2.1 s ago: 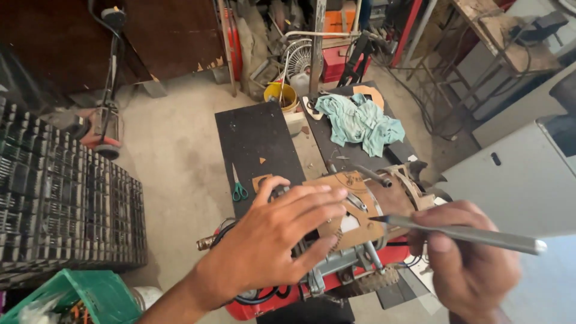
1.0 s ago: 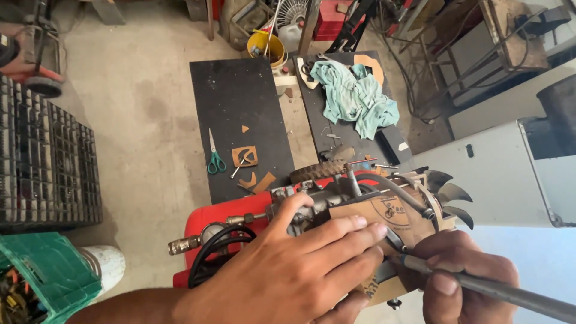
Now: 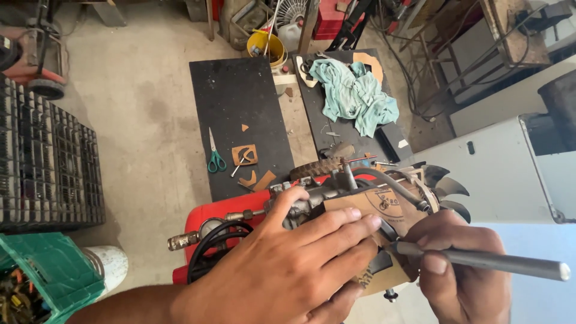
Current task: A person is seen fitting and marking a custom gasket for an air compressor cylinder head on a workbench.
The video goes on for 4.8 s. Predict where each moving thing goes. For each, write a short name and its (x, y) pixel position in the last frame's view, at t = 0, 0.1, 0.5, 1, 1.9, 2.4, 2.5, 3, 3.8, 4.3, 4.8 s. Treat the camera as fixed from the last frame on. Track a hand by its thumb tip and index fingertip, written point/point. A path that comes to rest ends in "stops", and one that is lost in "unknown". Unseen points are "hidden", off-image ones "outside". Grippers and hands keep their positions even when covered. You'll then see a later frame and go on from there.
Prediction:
silver craft knife: (477, 259) (478, 259) (467, 248) (509, 262) (458, 275) (456, 264) (459, 263) (456, 257) (456, 249) (431, 256) (428, 257)
brown cardboard gasket with printed logo: (373, 234) (374, 235) (374, 235) (378, 244) stops
left hand: (360, 283)/(371, 244) (361, 284)/(373, 244) (363, 284)/(373, 246) (370, 293)/(378, 249) (361, 271)/(364, 265) (365, 276)/(372, 263) (365, 277)/(373, 262) (363, 276)/(374, 261) (365, 275)/(372, 260) (365, 275)/(378, 260) (361, 276)/(373, 263)
right hand: (434, 261)/(433, 242) (438, 260)/(436, 244) (428, 255)/(426, 235) (464, 265)/(463, 247) (420, 255)/(398, 257) (435, 260)/(400, 255) (435, 258)/(400, 252) (432, 258)/(400, 246) (426, 258)/(397, 239) (408, 245)/(396, 250) (410, 251)/(393, 253)

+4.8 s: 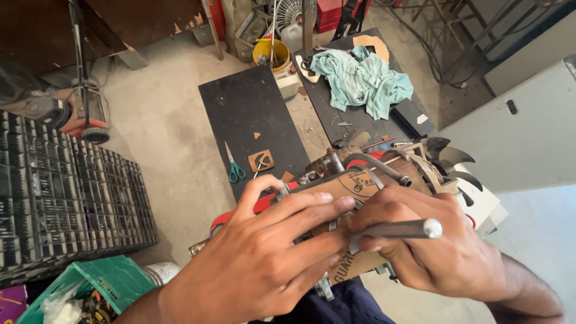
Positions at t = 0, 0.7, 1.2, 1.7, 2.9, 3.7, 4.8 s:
silver craft knife: (394, 230) (405, 224) (388, 230) (382, 226) (392, 218) (381, 218) (362, 216)
right hand: (374, 228)/(362, 232) (391, 215)/(379, 232) (372, 224)/(364, 235) (368, 230)/(363, 226) (372, 231)/(358, 217) (370, 238)/(360, 224) (349, 237)/(349, 219)

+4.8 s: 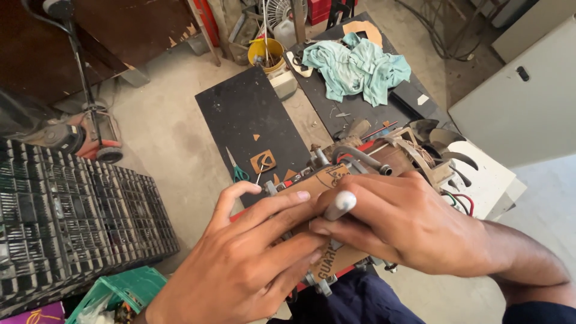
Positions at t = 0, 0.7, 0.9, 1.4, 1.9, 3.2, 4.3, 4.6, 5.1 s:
silver craft knife: (336, 209) (402, 189) (440, 176) (370, 190) (348, 190) (333, 207) (342, 195) (418, 154) (466, 189)
left hand: (317, 257)/(321, 240) (309, 256)/(324, 240) (310, 254)/(324, 241) (333, 275)/(330, 236) (335, 275)/(329, 232) (333, 275)/(322, 241) (333, 263)/(333, 230) (336, 277)/(337, 222) (323, 233)/(326, 216)
right hand: (323, 231)/(324, 214) (356, 223)/(352, 209) (370, 199)/(386, 194) (339, 221)/(339, 204) (331, 213)/(328, 206) (324, 224)/(326, 212) (326, 216)/(330, 209) (370, 190)/(355, 185) (426, 208)/(410, 193)

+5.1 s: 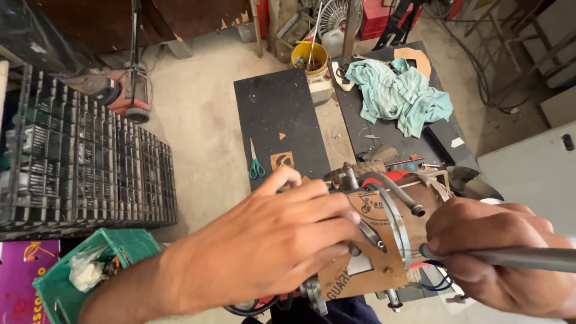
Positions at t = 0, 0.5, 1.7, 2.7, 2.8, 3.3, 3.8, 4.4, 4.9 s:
silver craft knife: (508, 257) (476, 282) (407, 237) (396, 240) (396, 248) (388, 237) (388, 237) (437, 253) (421, 248)
left hand: (345, 257)/(352, 240) (345, 251)/(335, 245) (342, 244)/(325, 246) (358, 261)/(330, 247) (359, 259)/(329, 248) (361, 262)/(323, 245) (366, 262)/(327, 245) (342, 252)/(342, 249) (342, 246)/(333, 235)
right hand: (460, 262)/(444, 242) (423, 283)/(406, 254) (370, 252)/(372, 233) (377, 260)/(365, 241) (376, 255)/(367, 248) (372, 256)/(370, 242) (371, 261)/(371, 242) (393, 265)/(385, 244) (384, 260)/(377, 241)

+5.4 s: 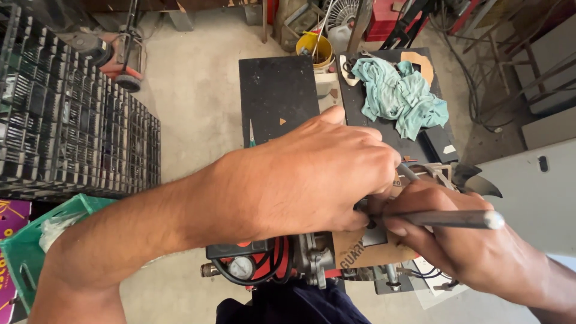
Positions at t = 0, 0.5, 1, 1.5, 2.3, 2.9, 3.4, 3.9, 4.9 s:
silver craft knife: (436, 219) (438, 221) (456, 219) (456, 220) (459, 219) (461, 220) (441, 232) hidden hidden
brown cardboard gasket with printed logo: (372, 222) (371, 223) (369, 222) (370, 223) (370, 223) (367, 224) (369, 224) (386, 231) (397, 226)
left hand: (358, 225)/(368, 191) (353, 218)/(363, 199) (351, 214)/(349, 205) (352, 212)/(352, 209) (352, 210)/(358, 203) (347, 200)/(354, 204) (350, 203)/(353, 212) (403, 317)/(381, 216) (394, 263)/(397, 220)
right hand: (399, 230)/(398, 208) (400, 233)/(400, 212) (410, 227)/(412, 210) (410, 229)/(410, 211) (410, 227)/(411, 213) (413, 222)/(416, 210) (404, 224)/(412, 211) unknown

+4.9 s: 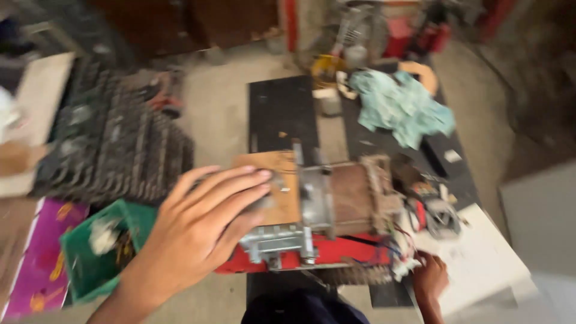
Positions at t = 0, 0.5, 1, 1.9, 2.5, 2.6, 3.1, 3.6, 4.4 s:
brown cardboard gasket with printed logo: (268, 189) (266, 190) (266, 189) (272, 193) (237, 250) (234, 257) (235, 273) (232, 290) (225, 286)
left hand: (263, 218)/(269, 184) (254, 205)/(268, 196) (247, 192)/(263, 185) (245, 242)/(230, 155) (200, 289)/(210, 254) (203, 285)/(209, 273) (198, 311)/(219, 291) (209, 299)/(231, 291) (204, 304)/(217, 299)

